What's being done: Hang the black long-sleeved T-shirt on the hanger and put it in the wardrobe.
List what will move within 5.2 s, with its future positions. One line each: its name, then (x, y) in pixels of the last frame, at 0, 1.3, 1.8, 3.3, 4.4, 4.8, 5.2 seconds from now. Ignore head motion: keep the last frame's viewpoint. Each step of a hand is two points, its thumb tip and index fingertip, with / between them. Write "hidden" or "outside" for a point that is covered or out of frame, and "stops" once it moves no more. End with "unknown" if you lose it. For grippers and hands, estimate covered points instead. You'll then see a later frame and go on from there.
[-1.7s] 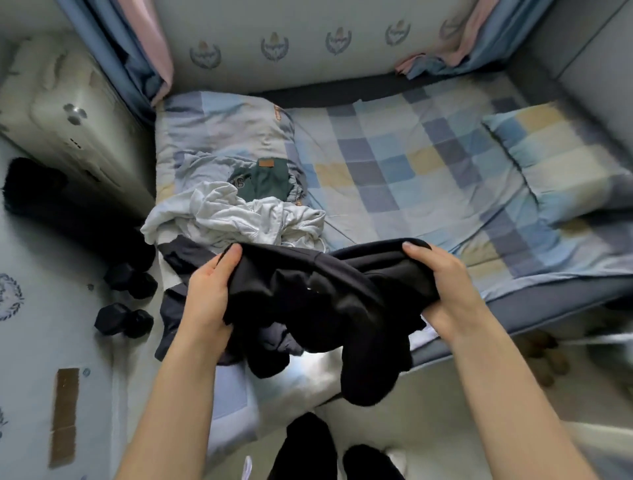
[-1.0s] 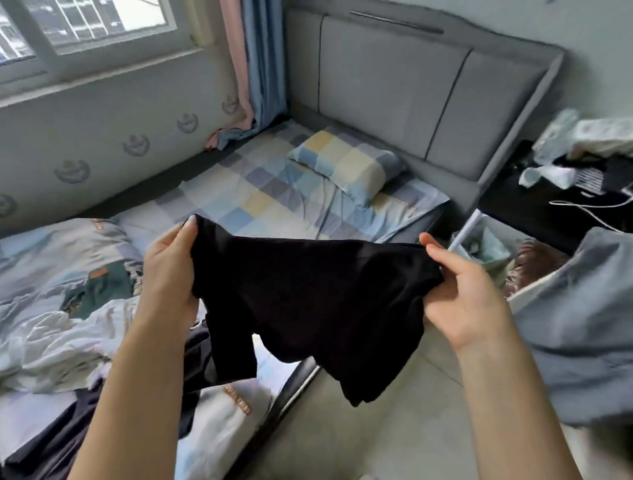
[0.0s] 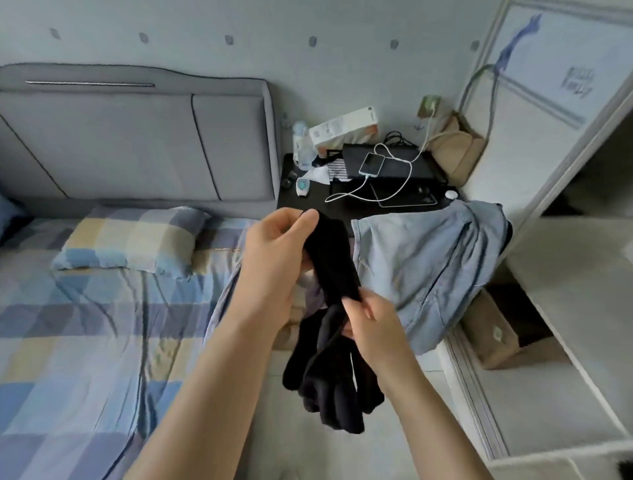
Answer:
black long-sleeved T-shirt: (331, 332) (528, 339) outside outside outside outside outside
left hand: (313, 214)/(321, 228) (613, 265)/(580, 284) (552, 275)/(562, 273) outside outside outside outside
right hand: (341, 292)/(346, 316) (553, 299)/(564, 271) outside outside outside outside outside

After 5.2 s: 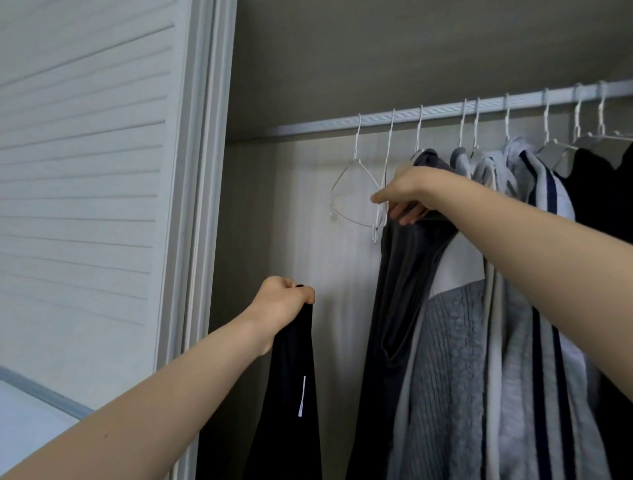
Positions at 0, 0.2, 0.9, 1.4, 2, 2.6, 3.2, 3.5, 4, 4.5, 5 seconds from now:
black long-sleeved T-shirt: (287, 406) (284, 404) (281, 403) (284, 395) (283, 395) (282, 456) outside outside outside outside hidden
white wire hanger: (383, 193) (382, 185) (383, 173) (387, 163) (393, 148) (458, 261) hidden hidden hidden hidden hidden
white wire hanger: (356, 191) (356, 191) (358, 180) (350, 182) (343, 183) stops
left hand: (312, 299)/(306, 299) (311, 302)/(304, 302) (308, 309)/(301, 310) (308, 315)/(302, 311) (309, 298)/(301, 301) (300, 333)/(300, 325) (320, 345)/(308, 353) (377, 340)/(382, 350) (456, 432)/(427, 471) (380, 328)/(320, 389) (423, 436)/outside
right hand: (373, 201)/(388, 207) (384, 191)/(382, 201) (405, 144)/(400, 147) unknown

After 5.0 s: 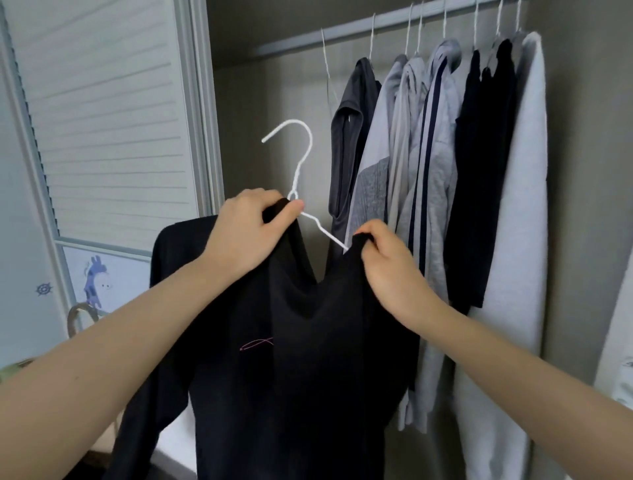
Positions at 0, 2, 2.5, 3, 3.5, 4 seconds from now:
black long-sleeved T-shirt: (287, 356) hidden (296, 200) (304, 206) (306, 216) (311, 234)
white wire hanger: (302, 213) hidden (344, 38) (343, 62) (345, 69) (345, 69)
left hand: (301, 201)/(280, 226) (318, 166)/(315, 138) (278, 173)/(285, 183) (290, 185)/(286, 199) (294, 207)/(292, 212) (278, 260)/(278, 256)

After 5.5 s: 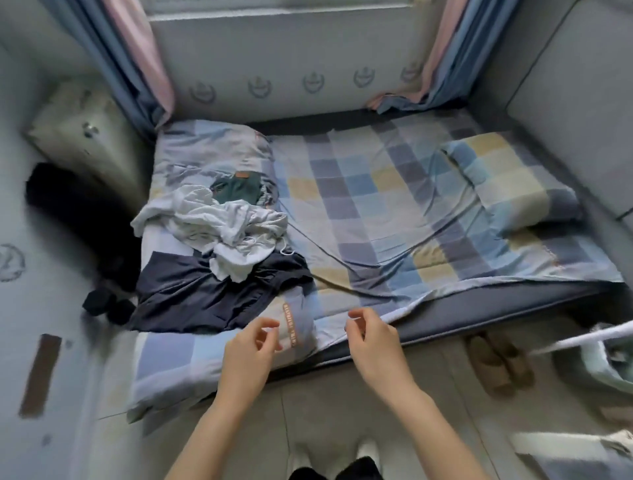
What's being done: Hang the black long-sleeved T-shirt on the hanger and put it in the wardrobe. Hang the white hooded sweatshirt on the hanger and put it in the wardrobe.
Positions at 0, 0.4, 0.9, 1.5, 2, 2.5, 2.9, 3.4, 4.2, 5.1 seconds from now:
white hooded sweatshirt: (223, 226) (223, 226) (223, 226) (224, 227) (215, 232) (234, 256) (256, 249) (373, 293) outside outside
left hand: (275, 330)/(282, 330) (241, 296)/(245, 293) (236, 262)/(228, 266) (255, 265)/(253, 267) (221, 295)/(224, 298) (232, 258)/(234, 258) (271, 240)/(271, 231) (344, 291)/(325, 293) outside/(613, 352) outside
right hand: (351, 321)/(347, 318) (303, 255)/(300, 259) (282, 246)/(283, 255) (259, 245)/(258, 254) (243, 235)/(241, 228) (252, 256)/(242, 247) (319, 298)/(292, 313) (471, 289)/(478, 283) outside outside

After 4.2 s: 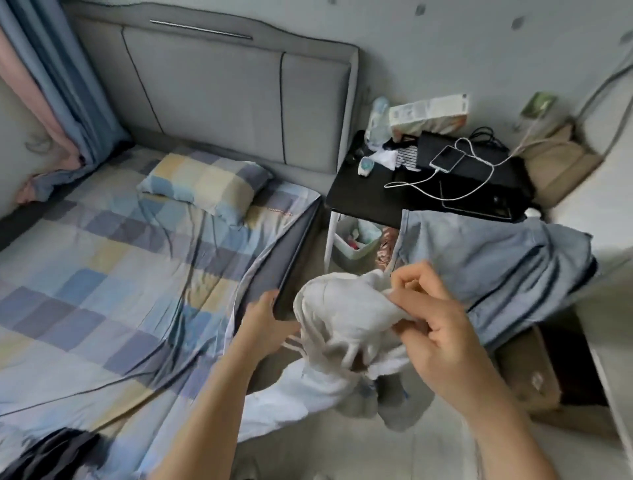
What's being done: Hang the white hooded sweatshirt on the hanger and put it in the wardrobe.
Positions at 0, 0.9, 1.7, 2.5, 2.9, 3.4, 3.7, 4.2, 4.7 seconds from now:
white hooded sweatshirt: (336, 346) (397, 167) (357, 118) (598, 119) outside outside outside outside outside
left hand: (298, 323)/(274, 291) (420, 128)/(443, 116) (429, 144)/(439, 132) (630, 99)/(632, 107) (624, 188)/outside (594, 315)/(576, 324) outside outside outside
right hand: (393, 318)/(385, 324) (461, 267)/(459, 216) (472, 192)/(456, 188) (517, 217)/(579, 193) outside outside outside outside outside

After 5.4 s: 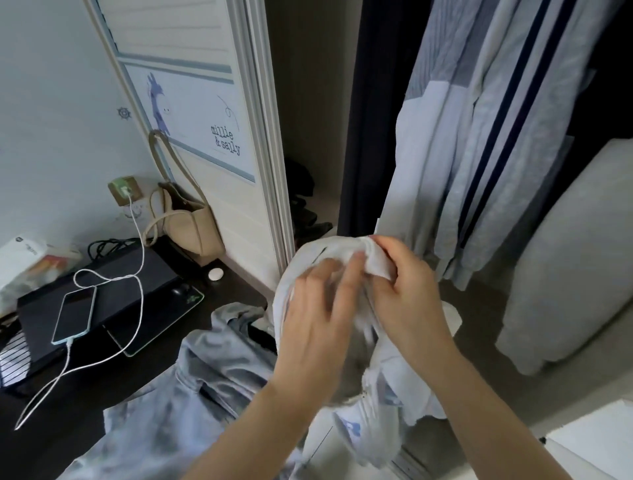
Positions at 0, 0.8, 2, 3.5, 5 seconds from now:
white hooded sweatshirt: (366, 356) (281, 237) (351, 167) (309, 74) (307, 174)
left hand: (356, 298)/(361, 257) (220, 98)/(230, 111) (279, 80)/(273, 104) (305, 1)/(300, 6) (305, 74)/(309, 78)
right hand: (365, 254)/(359, 238) (397, 250)/(404, 255) (413, 77)/(401, 89) outside outside

